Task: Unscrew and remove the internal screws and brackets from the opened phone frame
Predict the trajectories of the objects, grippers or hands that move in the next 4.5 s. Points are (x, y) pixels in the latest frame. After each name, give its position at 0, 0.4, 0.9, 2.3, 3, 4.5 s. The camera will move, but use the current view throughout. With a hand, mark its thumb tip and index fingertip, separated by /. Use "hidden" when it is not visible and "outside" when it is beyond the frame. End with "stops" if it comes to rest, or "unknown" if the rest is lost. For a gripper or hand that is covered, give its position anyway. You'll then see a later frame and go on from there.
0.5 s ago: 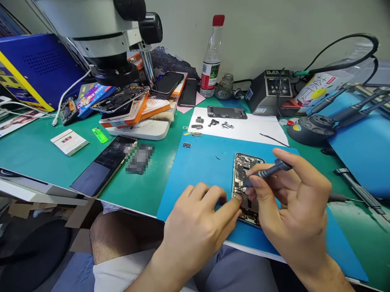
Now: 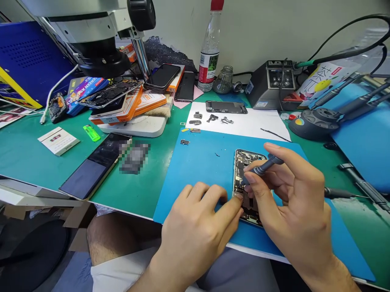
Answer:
gray precision screwdriver: (261, 170) (261, 170) (261, 170) (254, 174) (258, 177) (329, 187)
left hand: (238, 207)/(241, 196) (239, 207)/(241, 196) (238, 207)/(241, 196) (237, 207)/(241, 196) (237, 207)/(243, 197) (253, 213)/(243, 192)
right hand: (247, 179)/(269, 143) (248, 177)/(270, 141) (246, 180)/(270, 144) (258, 176)/(269, 150) (265, 176)/(274, 151) (333, 173)/(319, 152)

